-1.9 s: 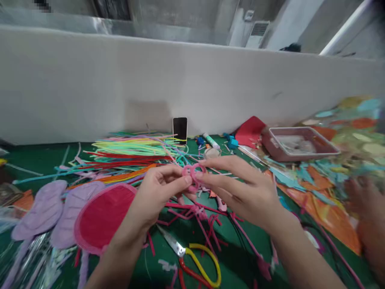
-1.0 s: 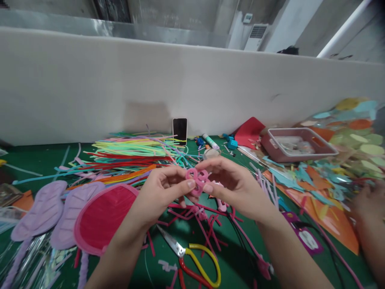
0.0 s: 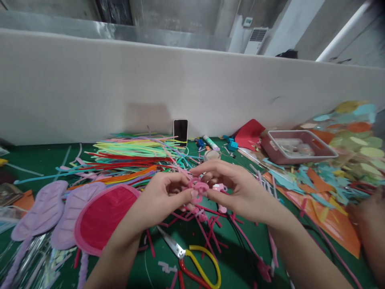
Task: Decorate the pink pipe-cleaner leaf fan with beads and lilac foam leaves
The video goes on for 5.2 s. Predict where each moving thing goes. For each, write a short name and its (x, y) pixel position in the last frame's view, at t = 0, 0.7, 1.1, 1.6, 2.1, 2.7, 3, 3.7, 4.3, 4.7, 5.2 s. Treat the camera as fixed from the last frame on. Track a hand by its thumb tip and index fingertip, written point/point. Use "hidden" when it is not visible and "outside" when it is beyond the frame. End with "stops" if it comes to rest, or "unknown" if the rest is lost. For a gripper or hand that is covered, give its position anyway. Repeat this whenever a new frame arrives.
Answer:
small pink pipe-cleaner flower: (198, 189) (198, 185) (197, 192) (205, 219) (195, 193) (188, 166) (189, 165) (190, 169) (191, 174) (188, 172) (182, 172)
left hand: (201, 194)/(197, 197) (202, 186)/(199, 191) (204, 193)/(200, 196) (203, 227)/(202, 227) (204, 197)/(200, 200) (194, 171)/(192, 169) (192, 175)/(188, 174) (190, 177)/(187, 178) (189, 178)/(192, 177) (189, 177)/(184, 175) (187, 171)/(184, 172)
right hand: (202, 189)/(190, 176) (205, 183)/(203, 185) (201, 178)/(197, 185) (198, 199)/(201, 220) (184, 174)/(180, 170) (191, 167)/(190, 169) (190, 166)/(189, 169) (189, 173)/(188, 175) (189, 174)/(187, 180) (192, 168)/(191, 176) (193, 186)/(190, 168)

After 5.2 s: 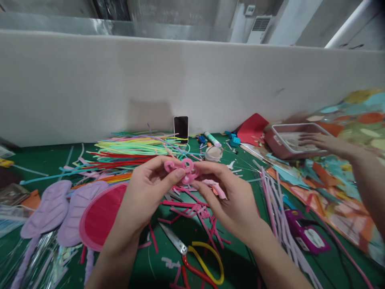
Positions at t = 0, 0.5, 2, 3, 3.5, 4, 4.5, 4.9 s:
small pink pipe-cleaner flower: (183, 170) (182, 172) (186, 172) (192, 173) (190, 188) (195, 178) stops
left hand: (188, 168)/(184, 169) (190, 171)/(185, 172) (192, 178)/(185, 169) (197, 172)/(191, 174) (199, 181)/(196, 183) (199, 175)/(193, 176) (191, 168)/(191, 165) (196, 179)/(193, 175)
right hand: (194, 184)/(191, 165) (200, 179)/(190, 173) (207, 176)/(187, 176) (200, 177)/(199, 182) (210, 190)/(210, 205) (196, 180)/(198, 178) (194, 184)/(199, 178) (195, 176)/(197, 177)

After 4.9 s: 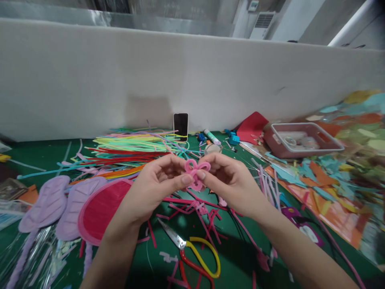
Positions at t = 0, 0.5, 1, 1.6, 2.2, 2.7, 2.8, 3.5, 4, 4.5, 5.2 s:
small pink pipe-cleaner flower: (196, 173) (193, 197) (196, 172) (194, 162) (190, 169) (194, 164) (194, 164) (190, 168) (186, 167) (186, 163) (189, 158)
left hand: (195, 176)/(192, 171) (197, 190)/(196, 193) (196, 184)/(189, 185) (192, 164)/(185, 167) (189, 167)/(191, 172) (188, 165)/(188, 167) (189, 165)/(189, 168) (191, 172)/(190, 177) (185, 168)/(186, 174) (181, 165)/(184, 165) (190, 165)/(192, 157)
right hand: (194, 172)/(196, 173) (195, 198)/(198, 198) (193, 178)/(195, 175) (193, 166)/(196, 167) (190, 164)/(194, 169) (189, 170)/(191, 160) (189, 169)/(191, 157) (189, 166)/(190, 167) (187, 161)/(190, 167) (186, 163)/(189, 163) (190, 154)/(189, 158)

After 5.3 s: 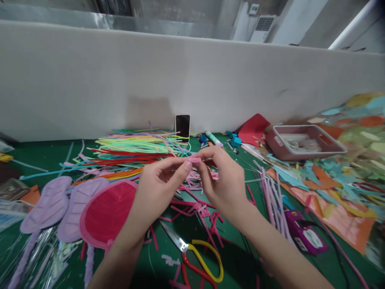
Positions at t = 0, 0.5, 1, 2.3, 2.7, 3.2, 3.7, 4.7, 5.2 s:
small pink pipe-cleaner flower: (193, 161) (196, 179) (202, 177) (199, 172) (199, 169) (198, 171) (196, 178) (207, 170) (202, 167)
left hand: (191, 164)/(196, 161) (199, 177)/(200, 176) (205, 180)/(206, 169) (204, 170)/(207, 167) (205, 174)/(205, 168) (200, 180)/(202, 165) (198, 175)/(201, 176) (202, 174)/(205, 173) (208, 172)/(205, 172)
right hand: (199, 159)/(194, 161) (205, 187)/(193, 189) (213, 187)/(197, 185) (210, 172)/(202, 164) (204, 171)/(200, 166) (209, 175)/(201, 173) (202, 187)/(191, 184) (205, 167)/(206, 173) (207, 167)/(205, 170)

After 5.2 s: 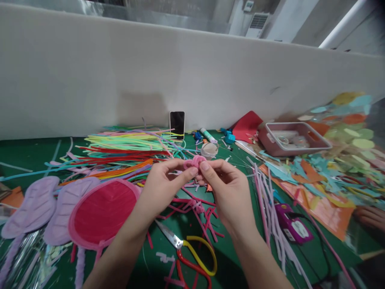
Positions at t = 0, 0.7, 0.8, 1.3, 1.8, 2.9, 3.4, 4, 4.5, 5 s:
small pink pipe-cleaner flower: (196, 164) (191, 163) (191, 163) (190, 165) (194, 172) (187, 173) (190, 172) (188, 170) (190, 171) (188, 160)
left hand: (202, 169)/(198, 169) (195, 164)/(193, 163) (197, 166)/(193, 168) (195, 166)/(193, 169) (198, 174)/(196, 177) (193, 174)/(191, 180) (199, 176)/(196, 178) (195, 172)/(195, 177) (193, 168)/(189, 173) (192, 160)/(187, 167)
right hand: (200, 164)/(199, 167) (196, 165)/(197, 170) (196, 165)/(197, 166) (198, 165)/(198, 168) (198, 174)/(202, 178) (195, 171)/(196, 175) (198, 171)/(199, 173) (194, 169)/(196, 171) (194, 166)/(194, 172) (195, 155)/(191, 155)

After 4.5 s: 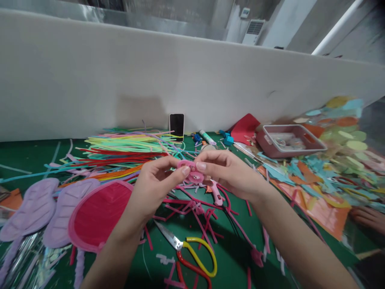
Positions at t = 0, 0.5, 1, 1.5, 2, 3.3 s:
small pink pipe-cleaner flower: (191, 171) (188, 161) (178, 169) (123, 211) (124, 211) hidden
pink pipe-cleaner leaf fan: (104, 216) (104, 216) (104, 216) (104, 216) (107, 218) (114, 233)
left hand: (194, 169)/(189, 173) (192, 161)/(187, 168) (188, 179)/(180, 172) (85, 234)/(94, 226) (121, 232)/(120, 215) (87, 226)/(99, 214)
right hand: (194, 167)/(194, 172) (195, 156)/(191, 156) (180, 166)/(180, 168) (120, 206)/(124, 212) (123, 206)/(126, 209) (137, 216)/(136, 210)

